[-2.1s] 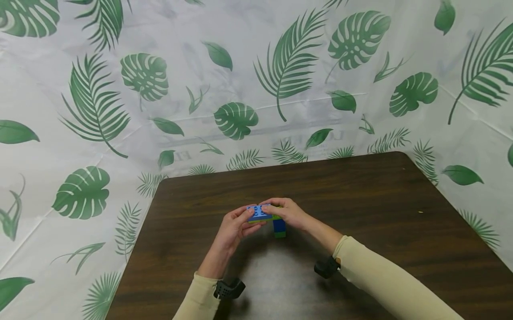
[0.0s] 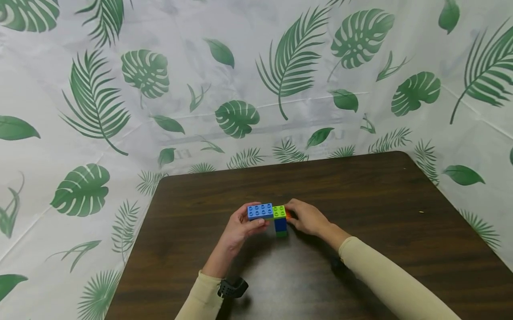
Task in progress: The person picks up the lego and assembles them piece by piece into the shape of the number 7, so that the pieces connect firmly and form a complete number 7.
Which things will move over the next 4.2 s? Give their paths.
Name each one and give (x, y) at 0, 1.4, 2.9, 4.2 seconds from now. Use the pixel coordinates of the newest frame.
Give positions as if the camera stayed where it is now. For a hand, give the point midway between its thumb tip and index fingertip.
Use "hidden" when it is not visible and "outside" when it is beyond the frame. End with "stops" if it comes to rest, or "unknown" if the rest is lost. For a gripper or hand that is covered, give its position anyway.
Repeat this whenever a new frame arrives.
orange lego brick: (288, 214) (286, 199) (280, 207) (279, 206)
right hand: (287, 215) (287, 200) (280, 209) (279, 208)

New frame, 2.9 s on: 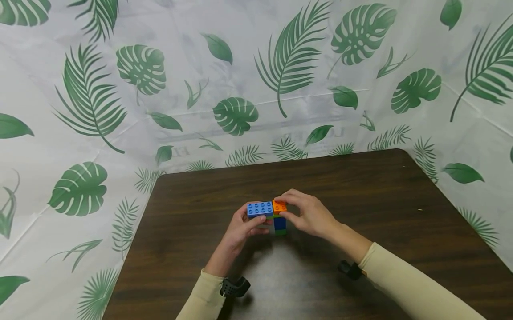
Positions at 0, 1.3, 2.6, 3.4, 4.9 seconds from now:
left hand: (266, 210) (265, 206) (266, 206) (266, 208) (257, 214)
right hand: (279, 208) (278, 207) (279, 210) (280, 210) (289, 205)

